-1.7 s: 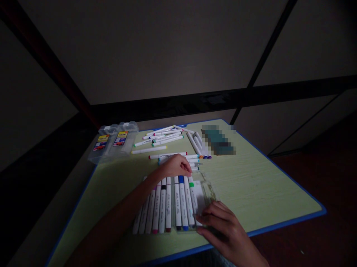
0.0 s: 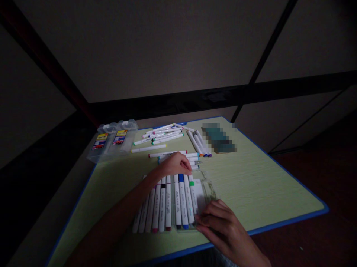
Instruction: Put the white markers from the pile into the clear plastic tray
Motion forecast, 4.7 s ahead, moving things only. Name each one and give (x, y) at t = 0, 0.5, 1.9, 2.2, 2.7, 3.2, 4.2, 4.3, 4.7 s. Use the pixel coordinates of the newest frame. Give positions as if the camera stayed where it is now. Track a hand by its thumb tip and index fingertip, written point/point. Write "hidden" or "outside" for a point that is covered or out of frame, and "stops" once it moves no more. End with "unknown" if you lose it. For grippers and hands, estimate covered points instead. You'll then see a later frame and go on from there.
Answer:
left hand: (191, 175)/(191, 173) (190, 174)/(191, 173) (187, 168)/(188, 174) (185, 168)/(187, 174) (187, 170)/(187, 175) (185, 170)/(184, 172) (185, 167)/(186, 169) (186, 161)/(185, 164) (173, 149)/(175, 150)
right hand: (198, 227)/(195, 227) (196, 235)/(194, 224) (195, 234)/(195, 225) stops

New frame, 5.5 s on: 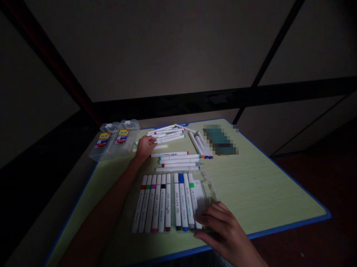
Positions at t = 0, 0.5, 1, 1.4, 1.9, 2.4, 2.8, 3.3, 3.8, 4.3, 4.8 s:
white marker with green ends: (170, 139) (169, 140) (168, 143) (170, 144) (171, 142) (179, 148) (184, 153) (191, 159) (197, 168) (199, 174) (199, 185)
left hand: (157, 144)/(157, 142) (158, 146)/(158, 145) (159, 148)/(158, 150) (159, 148)/(158, 148) (160, 139)/(158, 139) (164, 140)/(163, 137) (167, 141)/(168, 139) (174, 144)/(174, 142) (180, 149)/(180, 146) (181, 151)/(182, 149) (186, 158)/(188, 155)
right hand: (196, 234)/(194, 224) (195, 234)/(194, 224) (195, 234)/(195, 224) (195, 234)/(196, 225) (195, 234)/(196, 225) (196, 236)/(195, 226) (201, 226)/(195, 223) (213, 212)/(205, 210) (213, 212)/(205, 208) (221, 213)/(218, 209) (218, 219)/(216, 213)

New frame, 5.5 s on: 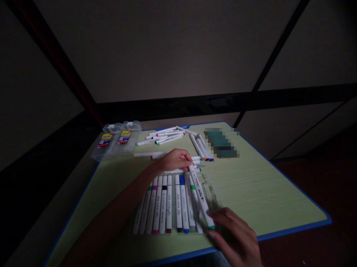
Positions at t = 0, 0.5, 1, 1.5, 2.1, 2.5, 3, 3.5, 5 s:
white marker with green ends: (201, 197) (199, 204) (199, 204) (198, 203) (198, 204) (199, 203) (199, 203) (199, 203) (197, 199)
left hand: (194, 166)/(191, 164) (194, 171)/(196, 170) (194, 172)/(198, 171) (194, 173)/(197, 170) (196, 176)/(195, 172) (196, 175)/(195, 172) (196, 175)/(195, 172) (196, 175)/(195, 171) (194, 170)/(192, 166)
right hand: (213, 231)/(209, 219) (207, 241)/(199, 220) (203, 238)/(195, 228) (202, 236)/(194, 226) (200, 238)/(195, 227) (201, 237)/(196, 227) (201, 238)/(196, 227) (201, 237)/(196, 227) (203, 233)/(195, 223)

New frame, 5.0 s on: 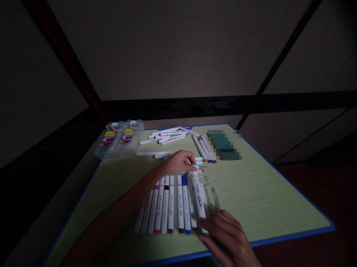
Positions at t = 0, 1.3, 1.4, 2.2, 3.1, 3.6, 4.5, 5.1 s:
white marker with green ends: (199, 200) (201, 191) (201, 192) (178, 142) (169, 145) stops
left hand: (196, 171)/(195, 167) (176, 178)/(181, 177) (174, 179)/(180, 180) (160, 144)/(163, 144) (155, 147)/(157, 146) (155, 149)/(157, 147) (155, 149)/(156, 148) (156, 146)/(157, 146)
right hand: (205, 234)/(197, 224) (228, 218)/(221, 210) (228, 218)/(221, 210) (228, 218)/(227, 207) (228, 217)/(227, 209) stops

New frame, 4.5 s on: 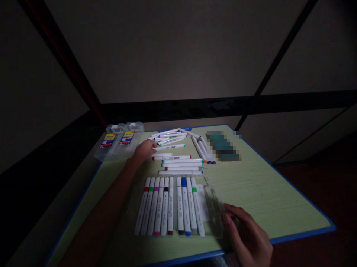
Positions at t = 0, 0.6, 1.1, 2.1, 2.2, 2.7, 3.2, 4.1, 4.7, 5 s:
left hand: (155, 151)/(156, 149) (155, 148)/(157, 147) (159, 158)/(160, 158) (160, 146)/(160, 146) (162, 146)/(163, 145) (166, 147)/(166, 151) (165, 147)/(162, 153) (161, 146)/(162, 146) (161, 148)/(161, 148) (162, 149)/(163, 148)
right hand: (227, 219)/(224, 211) (227, 220)/(224, 212) (225, 219)/(222, 213) (225, 220)/(221, 215) (225, 221)/(221, 215) (225, 221)/(220, 217) stops

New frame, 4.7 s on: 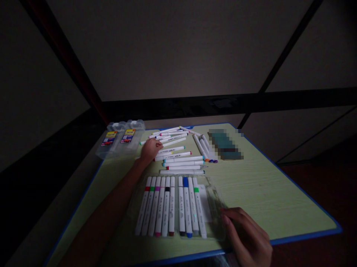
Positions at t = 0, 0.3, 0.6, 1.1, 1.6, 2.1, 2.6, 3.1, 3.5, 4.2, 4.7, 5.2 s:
all-white marker: (172, 142) (172, 142) (172, 143) (172, 143) (171, 143) (170, 142) (185, 141) (206, 154) (219, 168) (232, 186) (237, 181) (223, 180)
left hand: (162, 147)/(162, 146) (163, 147)/(164, 147) (162, 147)/(163, 146) (163, 148)/(164, 147) (162, 147)/(161, 148) (163, 143)/(160, 144) (172, 142)/(170, 142) (185, 151)/(183, 150) (196, 161)/(193, 161) (206, 177)/(202, 174) (216, 198)/(214, 188) (222, 212)/(217, 196)
right hand: (226, 221)/(220, 217) (226, 221)/(220, 218) (225, 221)/(219, 217) (225, 221)/(219, 217) (225, 220)/(220, 218) (225, 221)/(220, 217) (225, 220)/(219, 217) (221, 221)/(213, 202) (217, 220)/(216, 193) (216, 217)/(220, 191) (218, 215)/(223, 190) (219, 218)/(217, 194)

